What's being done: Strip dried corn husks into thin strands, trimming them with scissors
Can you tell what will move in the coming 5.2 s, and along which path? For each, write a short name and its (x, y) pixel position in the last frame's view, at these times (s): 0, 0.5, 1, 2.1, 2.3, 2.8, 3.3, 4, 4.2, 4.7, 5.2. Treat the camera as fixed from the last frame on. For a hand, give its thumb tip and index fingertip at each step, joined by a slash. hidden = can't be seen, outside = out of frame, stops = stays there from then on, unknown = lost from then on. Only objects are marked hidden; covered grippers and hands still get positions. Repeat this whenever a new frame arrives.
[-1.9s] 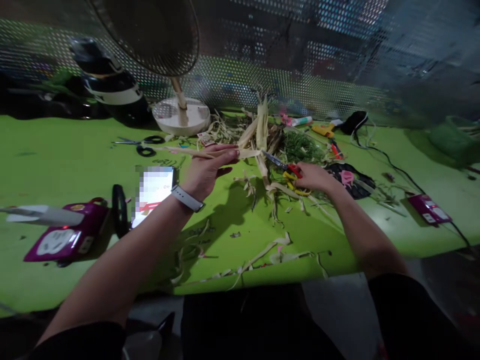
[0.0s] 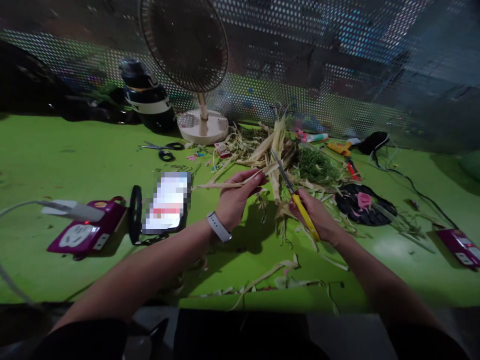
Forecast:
pale dried corn husk strip: (236, 184) (236, 182) (241, 179) (251, 185) (259, 189) (248, 140) (221, 142) (211, 160) (212, 166) (248, 159) (251, 162)
scissors with red and yellow handles: (295, 198) (296, 198) (307, 185) (309, 192) (309, 192) (309, 192) (309, 192) (301, 190) (309, 189) (308, 193) (319, 188)
right hand: (283, 203)/(297, 206) (284, 203)/(296, 205) (296, 189)/(304, 196) (249, 195)/(238, 183) (252, 180)/(246, 181) (272, 153)/(275, 156) (256, 172)/(257, 168) (305, 200)/(310, 195) (307, 196)/(312, 191) (293, 203)/(302, 194) (304, 190)/(314, 192)

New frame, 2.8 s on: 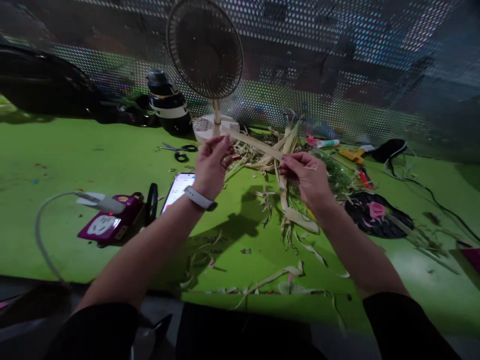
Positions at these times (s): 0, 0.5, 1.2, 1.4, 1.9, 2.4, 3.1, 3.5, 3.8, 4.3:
pale dried corn husk strip: (257, 146) (232, 147) (222, 163) (222, 169) (256, 164) (259, 167) (245, 180) (256, 155) (251, 149) (254, 145)
scissors with red and yellow handles: (315, 199) (315, 199) (309, 196) (316, 196) (314, 199) (324, 194) (322, 200) (321, 204) stops
left hand: (236, 141)/(234, 147) (254, 159)/(254, 159) (255, 162)/(247, 163) (257, 159)/(246, 164) (285, 155)/(272, 162) (291, 162)/(276, 165) (278, 189)/(271, 180) (267, 176)/(256, 172) (266, 176)/(256, 166) (264, 176)/(260, 171)
right hand: (280, 159)/(283, 162) (264, 176)/(265, 173) (312, 207)/(318, 202) (314, 203)/(319, 198) (299, 209)/(309, 200) (311, 196)/(321, 199) (281, 191)/(281, 198) (269, 188)/(266, 188) (269, 184)/(271, 185) (271, 191)/(264, 186)

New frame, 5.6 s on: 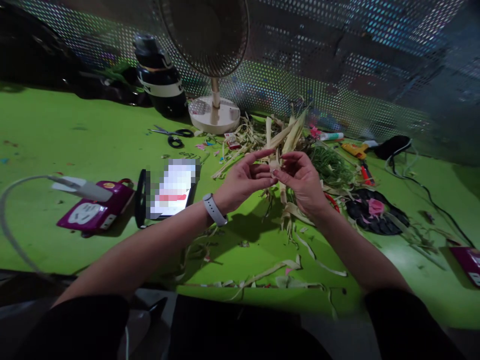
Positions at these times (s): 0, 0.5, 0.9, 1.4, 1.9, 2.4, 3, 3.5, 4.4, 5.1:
pale dried corn husk strip: (270, 146) (265, 144) (264, 150) (266, 130) (264, 137) (264, 146) (269, 143) (270, 132) (275, 128) (278, 131)
left hand: (277, 183)/(275, 151) (266, 172)/(264, 146) (264, 171)/(259, 150) (271, 172)/(259, 142) (275, 179)/(263, 144) (270, 178)/(262, 147) (266, 176)/(261, 149) (269, 174)/(267, 161) (275, 177)/(268, 148) (275, 177)/(270, 173)
right hand: (273, 172)/(283, 158) (272, 174)/(270, 168) (272, 177)/(270, 175) (273, 171)/(277, 172) (272, 173)/(280, 163) (275, 173)/(275, 164) (275, 179)/(272, 177) (276, 172)/(275, 172) (274, 170)/(284, 153) (275, 172)/(281, 160)

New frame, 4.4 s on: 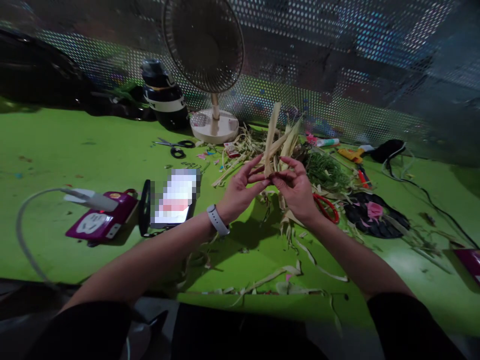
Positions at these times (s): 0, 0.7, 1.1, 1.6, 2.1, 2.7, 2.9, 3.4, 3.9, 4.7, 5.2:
pale dried corn husk strip: (271, 138) (273, 140) (265, 142) (261, 139) (272, 138) (285, 147) (285, 147) (274, 139) (294, 147) (285, 160) (265, 144)
left hand: (272, 184)/(265, 156) (272, 183)/(268, 180) (272, 186)/(266, 177) (267, 180)/(265, 177) (271, 184)/(269, 183) (270, 182)/(269, 179) (267, 182)/(269, 177) (268, 183)/(268, 178) (274, 184)/(273, 180) (279, 196)/(277, 198) (269, 180)/(266, 182)
right hand: (271, 177)/(280, 160) (272, 179)/(277, 167) (272, 182)/(275, 169) (275, 182)/(273, 172) (274, 181)/(275, 183) (275, 180)/(275, 177) (275, 183)/(273, 180) (275, 182)/(273, 180) (276, 178)/(276, 180) (280, 173)/(277, 171) (275, 183)/(270, 181)

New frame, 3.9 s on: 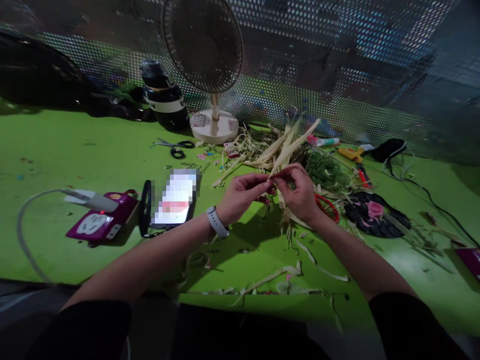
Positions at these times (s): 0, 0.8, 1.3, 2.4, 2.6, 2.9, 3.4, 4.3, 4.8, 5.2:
pale dried corn husk strip: (293, 147) (284, 160) (264, 143) (285, 148) (269, 142) (272, 146) (277, 149) (269, 150) stops
left hand: (274, 184)/(273, 180) (279, 196)/(276, 198) (269, 180)/(266, 182) (273, 181)/(271, 181) (271, 179)/(269, 181) (271, 182)/(269, 183) (273, 185)/(272, 186) (270, 179)/(271, 184) stops

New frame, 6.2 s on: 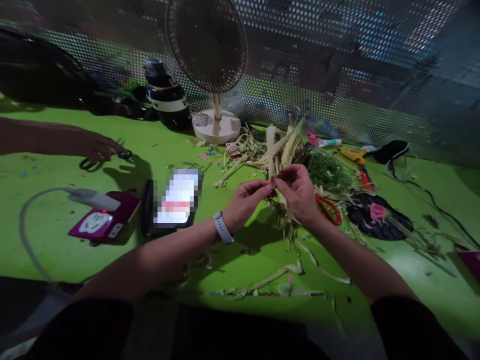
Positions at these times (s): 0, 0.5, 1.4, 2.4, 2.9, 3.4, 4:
pale dried corn husk strip: (271, 153) (265, 153) (270, 151) (273, 149) (275, 158) (281, 159) (273, 161)
left hand: (275, 187)/(275, 186) (269, 180)/(268, 181) (269, 179)/(270, 181) (270, 180)/(270, 179) (271, 184)/(273, 183) (271, 187)/(271, 185) (271, 183)/(268, 182)
right hand: (274, 179)/(280, 174) (274, 183)/(273, 179) (275, 182)/(272, 181) (275, 182)/(274, 181) (273, 180)/(278, 177) (273, 184)/(269, 176) (276, 183)/(276, 167)

